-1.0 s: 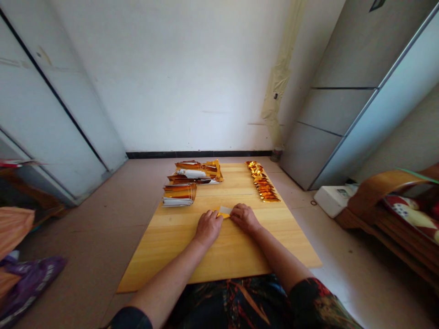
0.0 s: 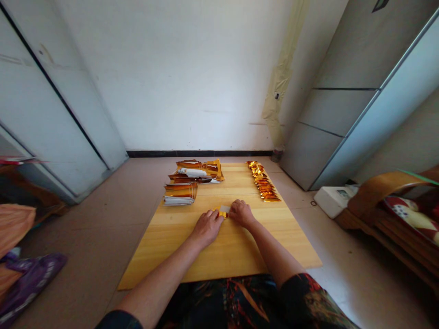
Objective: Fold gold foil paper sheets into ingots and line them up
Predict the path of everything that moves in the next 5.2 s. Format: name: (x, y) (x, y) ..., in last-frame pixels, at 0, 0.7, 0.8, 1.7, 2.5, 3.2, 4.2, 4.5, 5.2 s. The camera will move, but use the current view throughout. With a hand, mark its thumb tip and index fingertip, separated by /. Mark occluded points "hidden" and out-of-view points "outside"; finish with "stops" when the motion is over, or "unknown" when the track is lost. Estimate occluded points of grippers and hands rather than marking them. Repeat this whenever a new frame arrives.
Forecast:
right hand: (230, 212)/(231, 213) (228, 212)/(231, 213) (228, 212)/(231, 213) (234, 211)/(232, 212) (231, 215)/(227, 214) (227, 212)/(229, 211) (223, 214)/(229, 211) (224, 218)/(230, 211) (236, 217)/(228, 212)

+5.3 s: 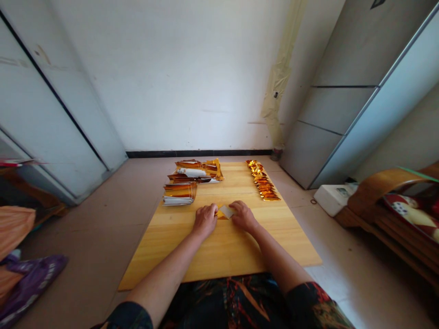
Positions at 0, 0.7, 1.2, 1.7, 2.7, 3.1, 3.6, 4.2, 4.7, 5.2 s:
right hand: (235, 217)/(228, 208) (227, 215)/(227, 211) (228, 220)/(224, 217) (235, 215)/(233, 216) (231, 219)/(227, 203) (228, 218)/(225, 203) (228, 216)/(224, 203) (226, 219)/(224, 202) (229, 210)/(223, 200) (230, 217)/(228, 215)

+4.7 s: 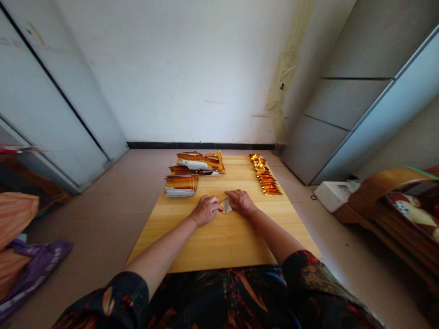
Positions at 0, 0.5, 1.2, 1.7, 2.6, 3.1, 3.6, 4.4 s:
right hand: (230, 203)/(224, 193) (231, 210)/(229, 208) (225, 207)/(225, 206) (224, 208)/(225, 207) (223, 208)/(229, 205) (229, 205)/(229, 205) (230, 204)/(229, 203) (225, 211)/(227, 209)

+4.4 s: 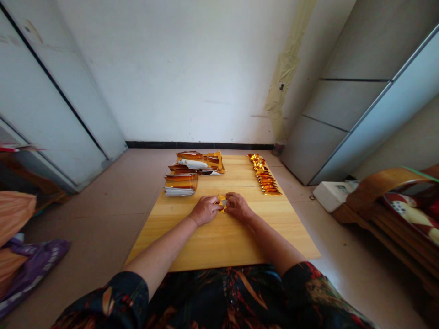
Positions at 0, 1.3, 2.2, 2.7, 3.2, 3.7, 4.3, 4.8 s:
left hand: (216, 209)/(223, 209) (211, 210)/(220, 208) (218, 210)/(221, 210) (218, 211)/(222, 209) (219, 208)/(220, 210) (217, 206)/(222, 206) (218, 200)/(220, 199) (219, 199)/(221, 199)
right hand: (224, 210)/(226, 208) (226, 213)/(226, 215) (226, 211)/(228, 213) (225, 212)/(225, 214) (229, 208)/(227, 208) (230, 205)/(231, 208) (232, 202)/(235, 205) (232, 202)/(235, 203)

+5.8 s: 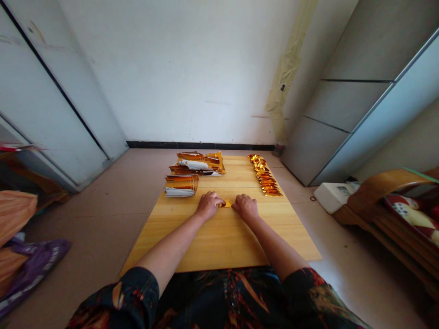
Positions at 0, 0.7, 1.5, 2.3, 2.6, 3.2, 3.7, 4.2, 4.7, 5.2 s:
left hand: (219, 202)/(225, 204) (222, 208)/(227, 209) (216, 209)/(222, 212) (214, 209)/(218, 212) (213, 209)/(218, 212) stops
right hand: (234, 203)/(237, 203) (240, 204)/(238, 204) (231, 204)/(228, 204) (221, 209)/(226, 203) (225, 209)/(227, 204) (232, 207)/(229, 204) (235, 207)/(232, 203) (241, 202)/(240, 199) (224, 207)/(221, 205) (218, 208)/(220, 205)

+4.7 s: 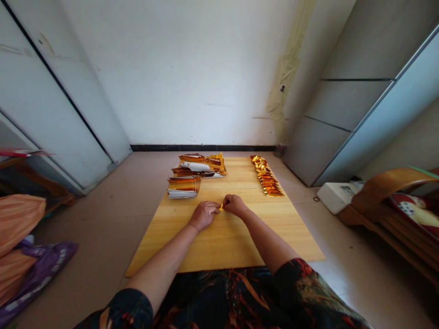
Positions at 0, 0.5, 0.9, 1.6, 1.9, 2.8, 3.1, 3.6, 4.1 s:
left hand: (213, 210)/(220, 214) (212, 210)/(217, 214) (213, 210)/(217, 214) (211, 211)/(217, 215) (211, 211)/(217, 214) (211, 211)/(218, 214) (211, 212)/(219, 214) (213, 211)/(218, 213) (219, 207)/(218, 205)
right hand: (226, 208)/(223, 207) (220, 210)/(222, 206) (224, 210)/(224, 206) (236, 207)/(235, 204) (242, 205)/(239, 203) (233, 204)/(230, 197) (229, 200)/(228, 196) (227, 201)/(226, 196) (224, 202)/(221, 193)

